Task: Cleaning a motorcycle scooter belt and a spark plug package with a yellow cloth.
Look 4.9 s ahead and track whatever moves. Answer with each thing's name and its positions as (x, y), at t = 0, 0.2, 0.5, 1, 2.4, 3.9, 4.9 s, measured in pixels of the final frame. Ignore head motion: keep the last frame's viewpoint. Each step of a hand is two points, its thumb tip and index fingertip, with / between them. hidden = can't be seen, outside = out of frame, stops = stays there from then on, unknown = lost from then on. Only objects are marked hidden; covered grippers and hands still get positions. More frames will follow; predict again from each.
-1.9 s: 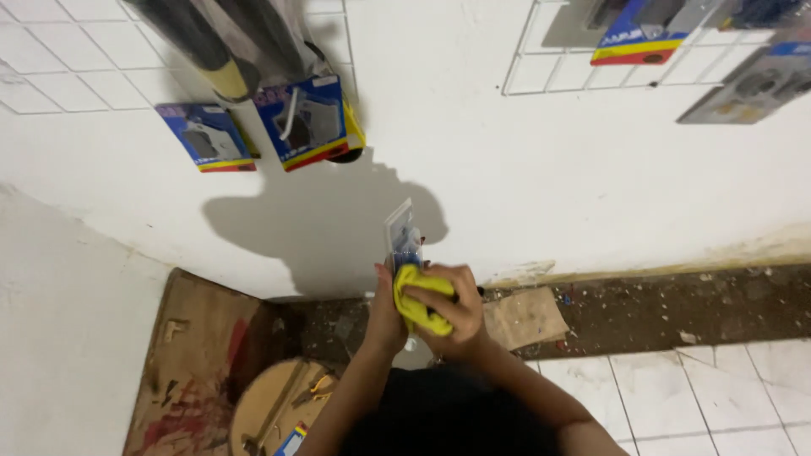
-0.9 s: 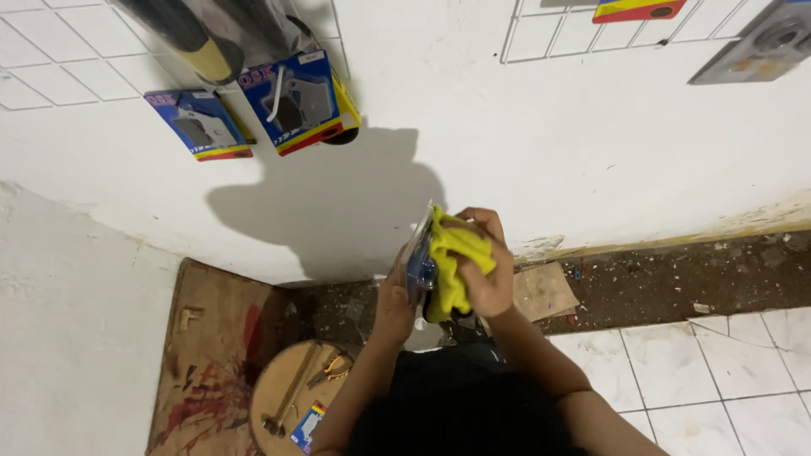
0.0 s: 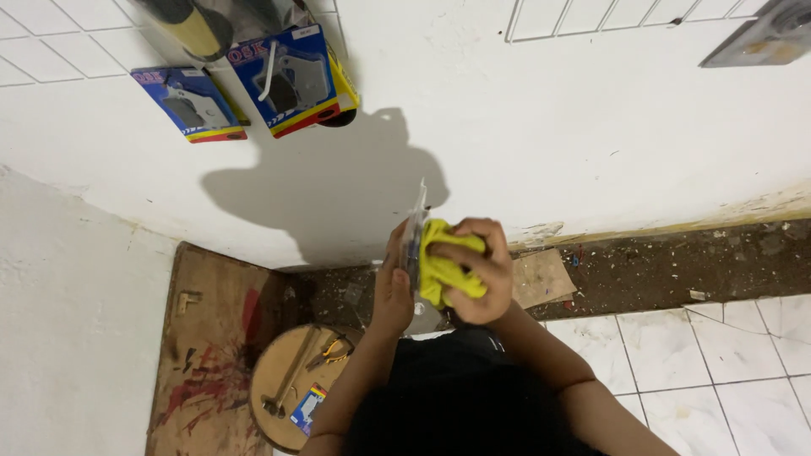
yellow cloth: (447, 262) (435, 279) (440, 266) (460, 253) (447, 260) (433, 270) (460, 241)
dark blue spark plug blister pack: (414, 238) (406, 229) (411, 231) (427, 242) (418, 244) (425, 224) (423, 256)
left hand: (402, 273)/(413, 219) (379, 265)/(405, 222) (398, 262)/(407, 220) (404, 261)/(424, 246) (407, 259)/(421, 225) (403, 273)/(423, 242) (390, 288)/(416, 272)
right hand: (440, 276)/(434, 252) (427, 306)/(421, 272) (428, 281)/(426, 255) (455, 253)/(447, 233) (439, 252)/(431, 241) (427, 288)/(427, 264) (457, 224)/(454, 204)

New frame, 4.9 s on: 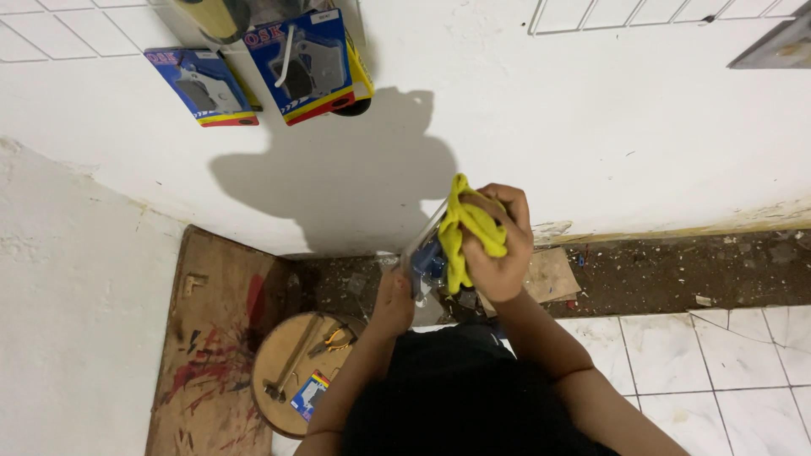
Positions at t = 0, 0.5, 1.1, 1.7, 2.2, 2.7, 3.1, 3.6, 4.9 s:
yellow cloth: (468, 233) (451, 260) (452, 263) (433, 278) (431, 282) (432, 279) (428, 265) (399, 274) (403, 284)
dark blue spark plug blister pack: (427, 248) (390, 236) (385, 229) (385, 213) (381, 216) (405, 220) (412, 216) (336, 208) outside
left hand: (393, 279)/(419, 264) (379, 243)/(390, 246) (360, 235)/(379, 244) (341, 240)/(364, 194) (344, 253)/(379, 197) (392, 257)/(398, 225) (393, 252)/(422, 256) (293, 231)/(334, 189) outside
right hand: (464, 217)/(463, 196) (444, 265)/(443, 244) (444, 265)/(440, 246) (422, 277)/(420, 259) (422, 283)/(420, 266) (422, 293)/(416, 276) (416, 279)/(415, 249) (392, 278)/(390, 259) (398, 279)/(393, 264)

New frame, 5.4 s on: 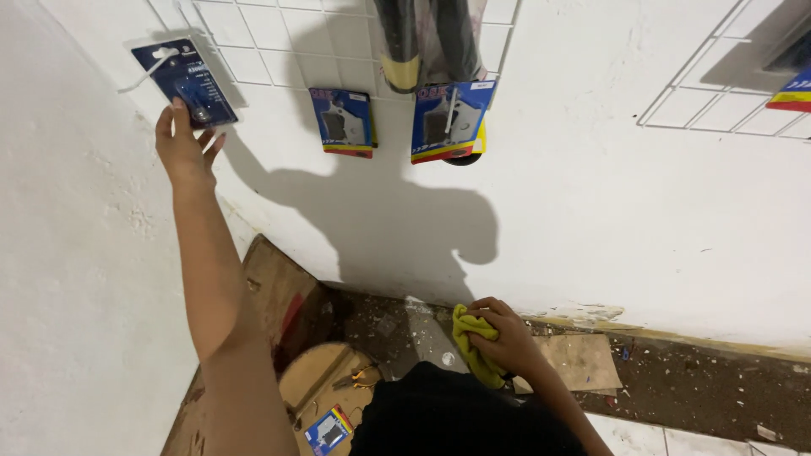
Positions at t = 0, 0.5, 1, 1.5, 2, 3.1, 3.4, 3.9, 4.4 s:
yellow cloth: (475, 342) (477, 342) (496, 358) (493, 363) (492, 365) (545, 342) (581, 355) (618, 330) (625, 333)
dark blue spark plug blister pack: (185, 84) (210, 81) stops
scooter belt in yellow and black sleeve: hidden hidden outside (70, 13) (45, 38) (528, 275) (535, 295) (539, 300) (536, 310)
left hand: (174, 101)/(179, 105) (223, 58)/(265, 46) outside (59, 25)/outside (59, 77)/(49, 34) (486, 316)/(460, 285) (511, 347)/(492, 304) (520, 311)/(543, 305) (510, 330)/(535, 327)
right hand: (472, 334)/(466, 321) (474, 337)/(469, 319) (495, 350)/(491, 330) (492, 356)/(486, 337) (489, 358)/(483, 337) (545, 316)/(542, 312) (569, 329)/(564, 324) (623, 309)/(615, 291) (628, 320)/(632, 305)

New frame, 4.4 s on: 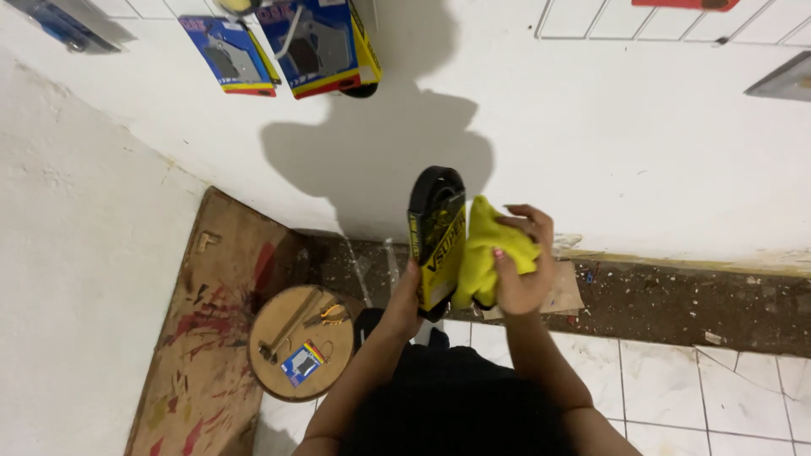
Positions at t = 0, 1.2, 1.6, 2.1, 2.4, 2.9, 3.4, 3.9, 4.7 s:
yellow cloth: (490, 252) (450, 277) (431, 298) (421, 293) (441, 240) (429, 241) (434, 233) (414, 281) (445, 276)
scooter belt in yellow and black sleeve: (437, 241) (448, 234) (414, 226) (413, 218) (426, 235) (418, 231) (412, 235) (379, 221) (371, 228)
left hand: (407, 262)/(440, 258) (412, 252)/(443, 256) (381, 246)/(416, 237) (377, 242)/(411, 238) (402, 246)/(419, 244) (394, 251)/(414, 244) (382, 247)/(405, 240) (349, 231)/(369, 235) (338, 252)/(392, 222)
right hand: (492, 239)/(499, 224) (439, 291)/(447, 269) (420, 308)/(421, 282) (409, 312)/(411, 274) (434, 242)/(440, 207) (417, 245)/(426, 210) (424, 225)/(428, 199) (417, 284)/(408, 270) (433, 267)/(432, 242)

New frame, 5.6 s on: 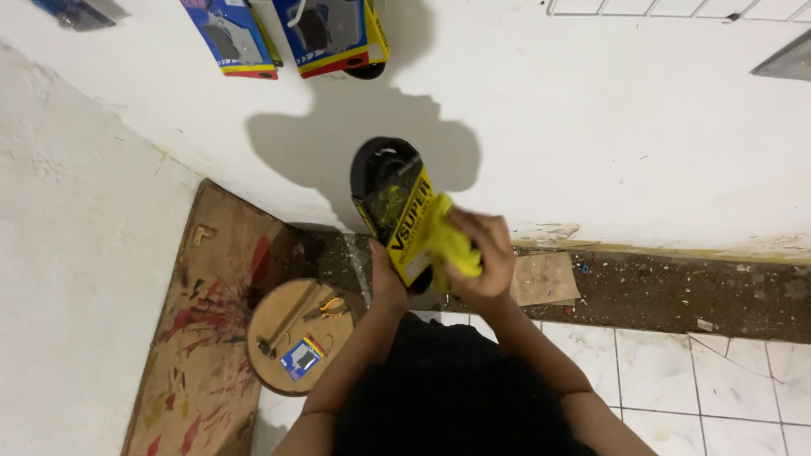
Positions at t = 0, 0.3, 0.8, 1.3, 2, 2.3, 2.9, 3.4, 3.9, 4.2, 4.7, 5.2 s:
yellow cloth: (451, 242) (448, 252) (441, 241) (457, 240) (449, 250) (449, 250) (444, 259) (491, 208) (474, 237) (502, 215) (446, 265) (491, 224)
scooter belt in yellow and black sleeve: (398, 214) (406, 217) (418, 223) (436, 240) (440, 235) (440, 237) (440, 225) (444, 249) (422, 233) (448, 247) (445, 217) (446, 252)
left hand: (369, 233)/(401, 228) (371, 240)/(408, 237) (392, 240)/(420, 237) (415, 258)/(435, 249) (416, 262)/(432, 249) (417, 264)/(436, 252) (419, 268)/(436, 254) (418, 269)/(437, 254) (388, 252)/(411, 247) (426, 265)/(447, 261) (422, 266)/(436, 248) (425, 269)/(450, 271)
right hand: (440, 250)/(450, 215) (433, 249)/(441, 222) (428, 254)/(436, 221) (446, 243)/(450, 213) (438, 256)/(446, 222) (436, 256)/(446, 223) (430, 266)/(439, 232) (488, 201)/(496, 171) (464, 233)/(470, 205) (500, 207)/(509, 180) (435, 282)/(437, 258) (485, 217)/(498, 189)

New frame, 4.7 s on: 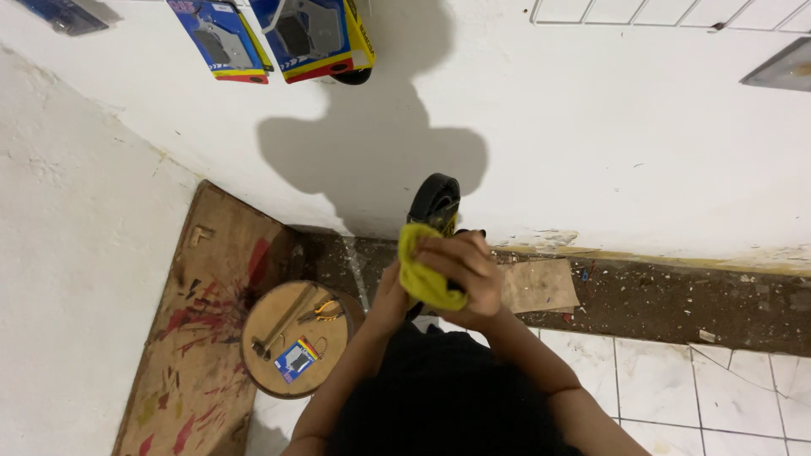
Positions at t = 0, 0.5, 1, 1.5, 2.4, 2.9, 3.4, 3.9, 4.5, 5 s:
yellow cloth: (427, 267) (471, 227) (462, 236) (456, 251) (421, 290) (433, 276) (454, 254) (428, 278) (453, 266) (419, 291)
scooter belt in yellow and black sleeve: (432, 220) (433, 255) (422, 256) (420, 253) (354, 218) (358, 222) (362, 221) (365, 217) (388, 212) (405, 209)
left hand: (408, 268)/(423, 251) (412, 272)/(437, 274) (401, 284)/(420, 278) (391, 273)/(420, 264) (319, 238)/(368, 219) (318, 241)/(373, 202) (324, 237)/(377, 217) (345, 254)/(371, 231) (351, 231)/(388, 228) (371, 236)/(404, 223)
right hand: (417, 284)/(418, 260) (465, 220)/(477, 193) (457, 230)/(469, 204) (445, 247)/(459, 220) (411, 303)/(411, 276) (425, 279)/(430, 252) (454, 252)/(463, 222) (416, 279)/(419, 258) (448, 287)/(445, 242) (412, 304)/(415, 275)

